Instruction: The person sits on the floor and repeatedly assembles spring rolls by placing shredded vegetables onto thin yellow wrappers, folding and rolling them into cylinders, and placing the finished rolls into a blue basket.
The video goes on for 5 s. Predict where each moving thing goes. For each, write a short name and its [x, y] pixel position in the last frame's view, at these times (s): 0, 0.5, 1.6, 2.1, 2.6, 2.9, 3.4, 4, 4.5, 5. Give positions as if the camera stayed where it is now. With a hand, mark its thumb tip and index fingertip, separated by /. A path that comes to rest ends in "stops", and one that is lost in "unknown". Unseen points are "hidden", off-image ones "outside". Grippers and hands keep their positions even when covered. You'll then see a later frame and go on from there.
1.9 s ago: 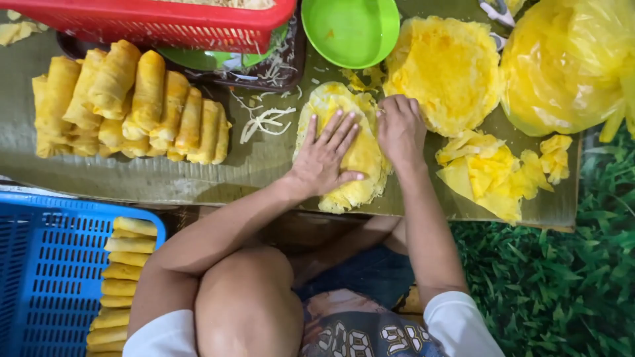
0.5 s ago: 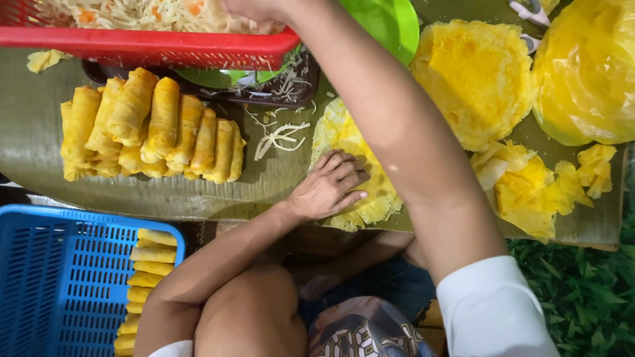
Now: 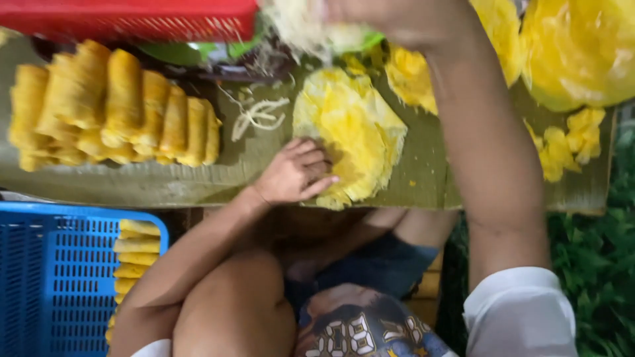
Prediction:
thin yellow wrapper (spring roll): [347, 137] [347, 137] [347, 137] [347, 137] [347, 137] [347, 137] [353, 130] [352, 130] [351, 126] [353, 124]
handful of shredded vegetables: hidden [338, 164] [356, 165] [349, 166] [349, 166] [355, 164] [350, 163] hidden hidden hidden
left hand: [340, 181]/[327, 174] [334, 181]/[325, 170] [348, 180]/[337, 152] [320, 147]/[317, 146] [321, 176]/[306, 160] [342, 199]/[333, 183] [344, 185]/[334, 178] [341, 170]/[339, 161] [344, 166]/[344, 164] [347, 163]/[339, 156]

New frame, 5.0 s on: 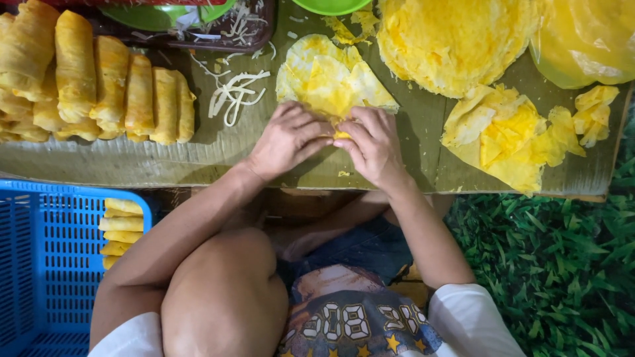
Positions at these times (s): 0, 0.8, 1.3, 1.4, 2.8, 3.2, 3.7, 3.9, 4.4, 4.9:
thin yellow wrapper (spring roll): [334, 97] [335, 96] [342, 105] [344, 104] [356, 100] [356, 99] [357, 104] [356, 104] [342, 104] [341, 103]
left hand: [332, 140]/[324, 133] [335, 143]/[326, 133] [335, 151]/[331, 135] [335, 151]/[331, 135] [310, 135]/[318, 116] [325, 138]/[338, 129] [330, 141]/[351, 132] [326, 140]/[352, 132] [319, 143]/[336, 120] [330, 140]/[333, 125]
right hand: [336, 139]/[341, 130] [339, 144]/[343, 126] [371, 115]/[384, 82] [381, 116]/[396, 83] [344, 143]/[323, 132] [342, 144]/[340, 134] [376, 145]/[368, 135] [375, 141]/[364, 133] [369, 136]/[372, 114] [342, 146]/[350, 127]

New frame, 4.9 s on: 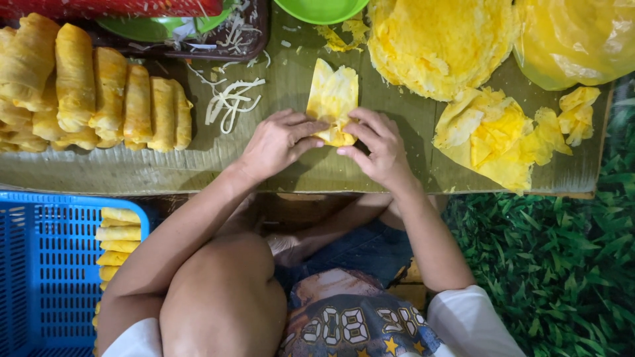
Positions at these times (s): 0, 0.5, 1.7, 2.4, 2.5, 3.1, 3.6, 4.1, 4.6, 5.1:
thin yellow wrapper (spring roll): [333, 107] [331, 111] [326, 117] [329, 119] [329, 118] [331, 118] [325, 119] [329, 122] [330, 118] [328, 113]
left hand: [324, 145]/[327, 130] [323, 136]/[323, 129] [324, 146]/[334, 133] [332, 153]/[334, 136] [334, 153]/[332, 139] [335, 153]/[331, 142] [330, 153]/[325, 139] [332, 155]/[331, 136] [322, 150]/[322, 139] [319, 142]/[325, 130]
right hand: [336, 150]/[343, 132] [342, 145]/[343, 133] [319, 130]/[310, 84] [348, 138]/[326, 94] [351, 156]/[325, 113] [355, 162]/[342, 117] [317, 127]/[306, 90] [335, 153]/[337, 129] [342, 147]/[340, 136] [350, 127]/[339, 131]

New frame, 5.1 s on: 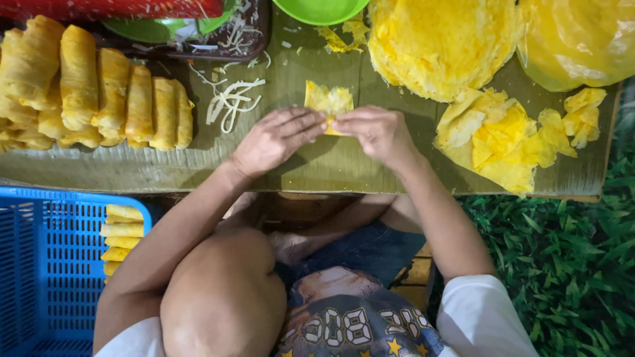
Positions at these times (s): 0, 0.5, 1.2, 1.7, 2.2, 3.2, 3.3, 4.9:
thin yellow wrapper (spring roll): [328, 113] [331, 113] [332, 104] [332, 95] [334, 134] [315, 108] [323, 113] hidden
left hand: [318, 142]/[324, 130] [324, 130]/[322, 109] [324, 106]/[316, 94] [325, 113]/[318, 96] [323, 134]/[322, 125] [299, 112]/[303, 91] [322, 130]/[321, 94] [37, 60]/outside
right hand: [350, 127]/[339, 131] [337, 130]/[337, 113] [346, 105]/[340, 93] [342, 104]/[342, 94] [351, 134]/[341, 125] [295, 119]/[322, 69] [321, 135]/[331, 80] [436, 24]/[440, 36]

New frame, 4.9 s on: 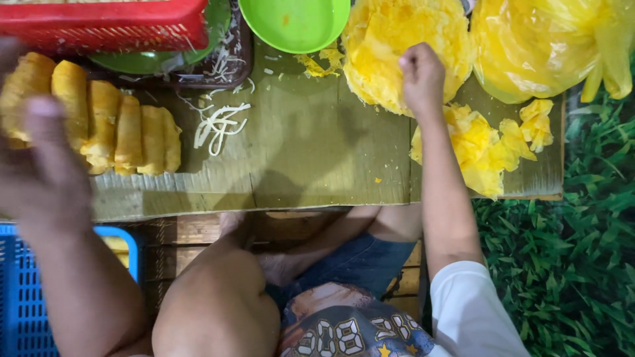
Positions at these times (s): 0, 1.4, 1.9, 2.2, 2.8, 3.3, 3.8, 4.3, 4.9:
thin yellow wrapper: [407, 52] [313, 125] [304, 115] [303, 132] [293, 142] [303, 138] [306, 145] [314, 139] [306, 113]
left hand: [39, 96]/[6, 52] [294, 126]/[300, 116] [307, 141]/[307, 112] [304, 136]/[305, 117] [282, 125]/[290, 113] [313, 148]/[311, 135] [306, 142]/[304, 140] [315, 149]/[314, 144] [220, 98]/[233, 96]
right hand: [400, 51]/[404, 61] [324, 140]/[337, 104] [308, 155]/[318, 115] [320, 140]/[325, 110] [327, 144]/[323, 144] [333, 137]/[324, 129] [326, 145]/[321, 142] [327, 143]/[330, 140] [394, 98]/[386, 102]

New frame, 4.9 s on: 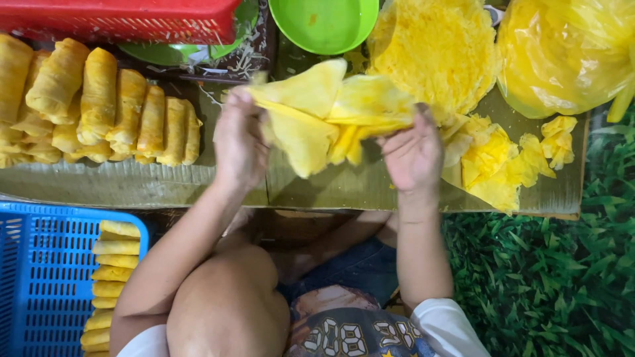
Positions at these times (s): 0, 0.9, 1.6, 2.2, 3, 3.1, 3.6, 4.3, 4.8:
thin yellow wrapper: [332, 114] [322, 132] [330, 139] [335, 134] [337, 128] stops
torn yellow wrapper scrap: hidden [448, 144] [448, 144] [448, 144] [448, 144] [448, 144] [448, 144] [450, 133] [330, 137]
left hand: [243, 93]/[256, 92] [319, 144]/[331, 131] [310, 174]/[312, 163] [320, 186]/[319, 182] [311, 224]/[319, 205] [302, 181]/[285, 181] [299, 190]/[288, 173] [320, 202]/[324, 182] [318, 155]/[321, 128]
right hand: [421, 104]/[412, 108] [375, 134]/[382, 116] [354, 166]/[345, 159] [311, 145]/[303, 113] [306, 146]/[304, 107] [300, 151]/[294, 112] [293, 138]/[294, 95] [434, 148]/[437, 145] [312, 186]/[315, 168]

